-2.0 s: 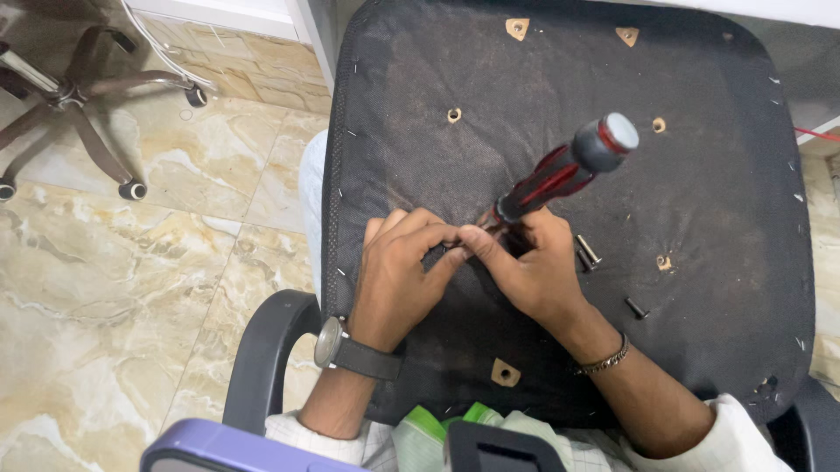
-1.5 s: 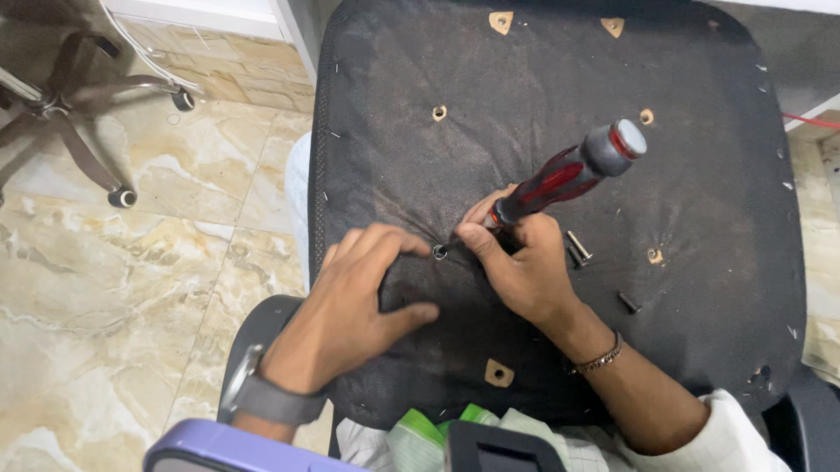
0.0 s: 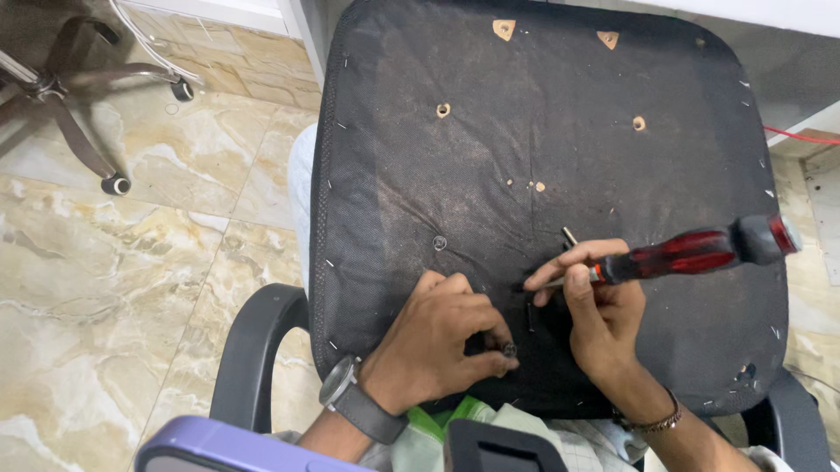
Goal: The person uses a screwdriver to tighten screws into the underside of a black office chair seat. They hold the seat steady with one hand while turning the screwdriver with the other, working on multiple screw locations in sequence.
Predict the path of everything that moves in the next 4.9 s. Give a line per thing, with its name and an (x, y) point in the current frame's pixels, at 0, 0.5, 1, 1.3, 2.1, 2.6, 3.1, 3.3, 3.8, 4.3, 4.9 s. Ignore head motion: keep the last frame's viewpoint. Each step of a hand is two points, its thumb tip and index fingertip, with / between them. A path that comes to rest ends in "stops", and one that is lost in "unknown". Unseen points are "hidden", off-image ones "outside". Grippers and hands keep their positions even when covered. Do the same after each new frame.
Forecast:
red and black screwdriver: (676, 256) (640, 300) (641, 296) (631, 311) (588, 306) (580, 301) (634, 371) (638, 329) (619, 332) (573, 314) (572, 295)
small dark screw: (509, 350) (503, 361) (498, 359) (497, 355) (499, 365) (500, 362) (501, 360) (501, 359) hidden hidden hidden
right hand: (577, 269)/(569, 258) (560, 337)/(549, 324) (559, 336)/(554, 316) (538, 358)/(543, 317) (517, 347)/(515, 349) (515, 353)/(508, 353) (505, 367)/(515, 351) (535, 353)/(532, 346) (528, 367)/(524, 343) (519, 349)/(504, 347) (524, 343)/(509, 343)

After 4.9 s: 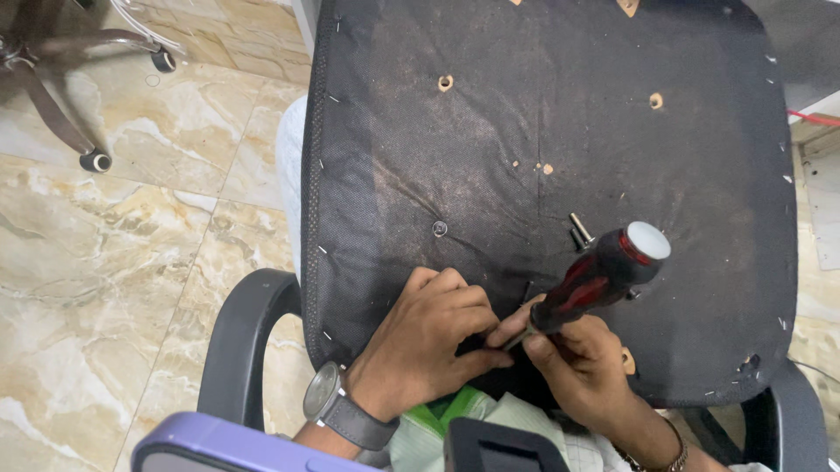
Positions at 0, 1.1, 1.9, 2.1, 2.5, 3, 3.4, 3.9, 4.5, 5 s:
red and black screwdriver: (580, 288) (580, 279) (567, 262) (579, 267) (575, 258) (625, 291) (621, 278) (594, 272) (595, 272) (578, 272)
right hand: (528, 338)/(512, 338) (520, 337)/(510, 340) (522, 333)/(515, 320) (523, 332)/(520, 320) (528, 327)/(516, 312) (531, 326)/(521, 320) (540, 324)/(534, 319) (527, 329)/(526, 326) (538, 327)/(516, 331) (528, 329)/(515, 327)

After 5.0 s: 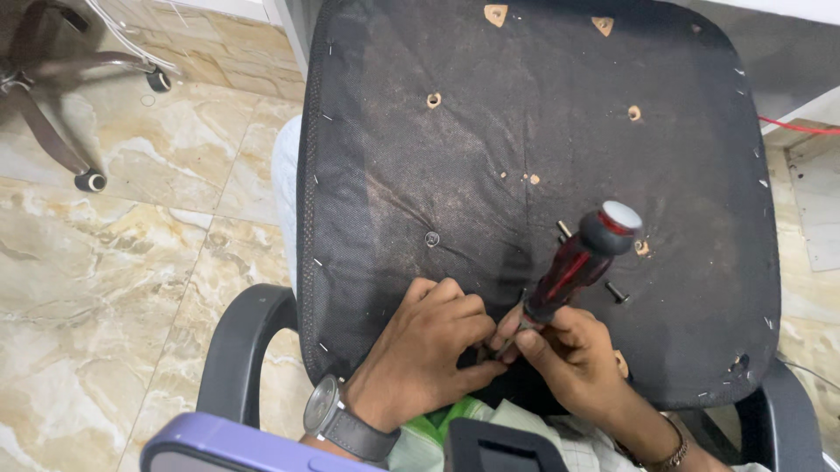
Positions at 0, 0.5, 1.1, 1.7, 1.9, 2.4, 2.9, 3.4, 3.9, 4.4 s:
red and black screwdriver: (567, 277) (574, 274) (569, 272) (569, 264) (575, 263) (576, 270) (571, 266) (592, 273) (567, 262) (578, 272)
right hand: (522, 333)/(509, 332) (521, 334)/(512, 339) (514, 332)/(512, 334) (513, 329)/(500, 324) (522, 328)/(501, 325) (511, 333)/(506, 339) (530, 324)/(502, 323) (539, 325)/(510, 330) (528, 328)/(508, 333) (523, 331)/(504, 333)

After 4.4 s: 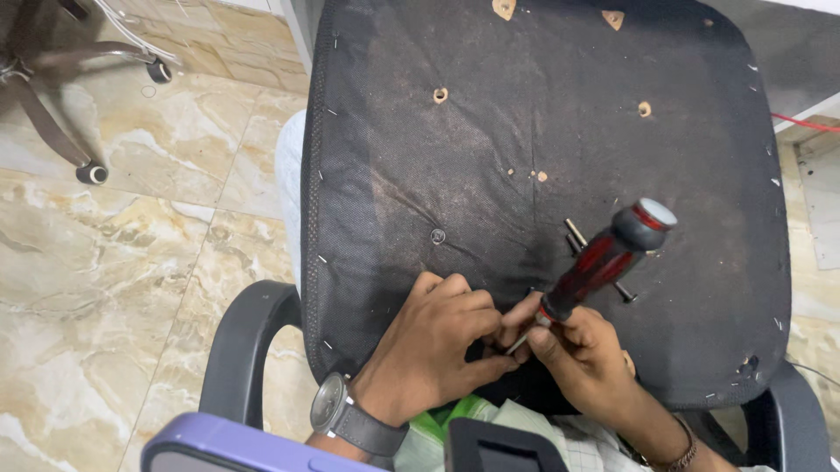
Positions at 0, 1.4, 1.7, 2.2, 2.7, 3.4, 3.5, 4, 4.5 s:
red and black screwdriver: (589, 271) (589, 267) (593, 272) (602, 273) (599, 267) (606, 272) (601, 266) (607, 268) (596, 249)
right hand: (532, 331)/(513, 333) (526, 336)/(521, 326) (524, 335)/(519, 332) (527, 335)/(527, 327) (530, 330)/(529, 325) (523, 327)/(531, 325) (532, 323)/(538, 318) (541, 321)/(524, 307) (550, 310)/(527, 292)

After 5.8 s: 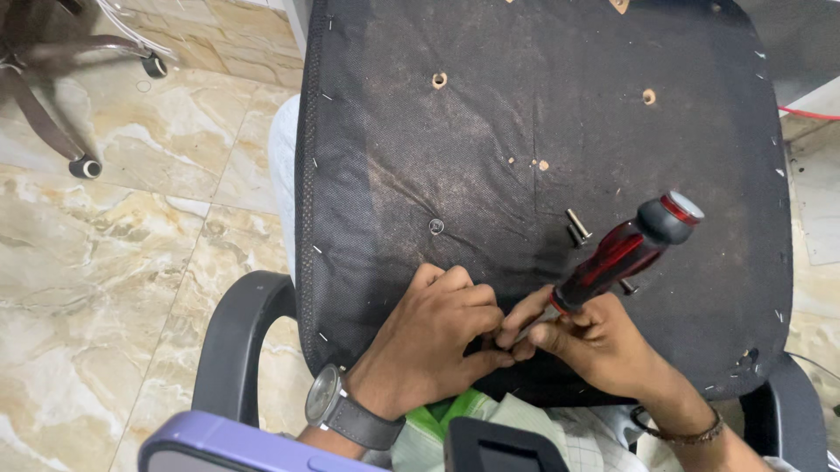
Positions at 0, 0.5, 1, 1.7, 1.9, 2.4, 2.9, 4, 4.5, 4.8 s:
red and black screwdriver: (606, 264) (598, 279) (594, 267) (612, 269) (605, 265) (607, 267) (607, 294) (592, 328) (603, 331) (596, 352)
right hand: (533, 329)/(516, 330) (523, 338)/(515, 334) (530, 334)/(520, 336) (526, 337)/(518, 336) (523, 335)/(518, 338) (526, 336)/(522, 337) (527, 352)/(512, 345) (508, 354)/(515, 342) (515, 357)/(523, 340) (517, 358)/(509, 353)

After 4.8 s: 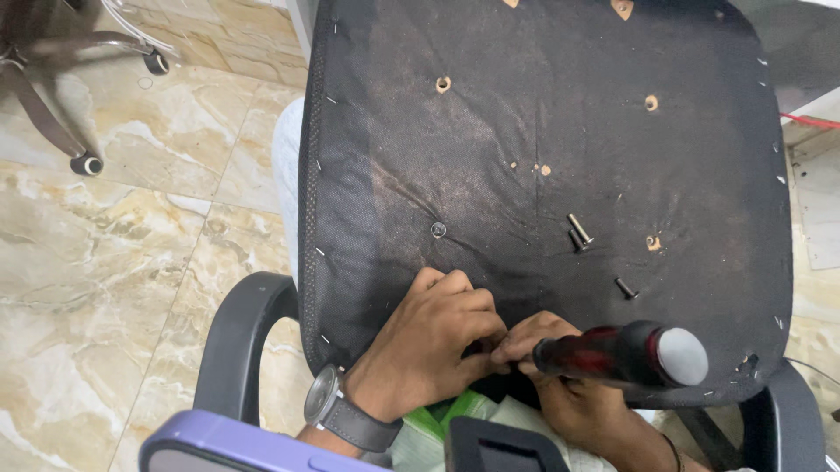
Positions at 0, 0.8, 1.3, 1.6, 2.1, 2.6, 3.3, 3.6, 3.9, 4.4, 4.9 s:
red and black screwdriver: (597, 355) (611, 329) (610, 331) (620, 335) (619, 329) (618, 317) (604, 289) (619, 310) (608, 316) (596, 298) (604, 303)
right hand: (519, 360)/(511, 355) (523, 359)/(515, 347) (527, 358)/(517, 346) (516, 353)/(532, 342) (518, 352)/(527, 338) (513, 354)/(514, 347) (531, 343)/(518, 335) (514, 348)/(525, 340) (519, 350)/(516, 347) (522, 345)/(515, 345) (528, 345)/(516, 348)

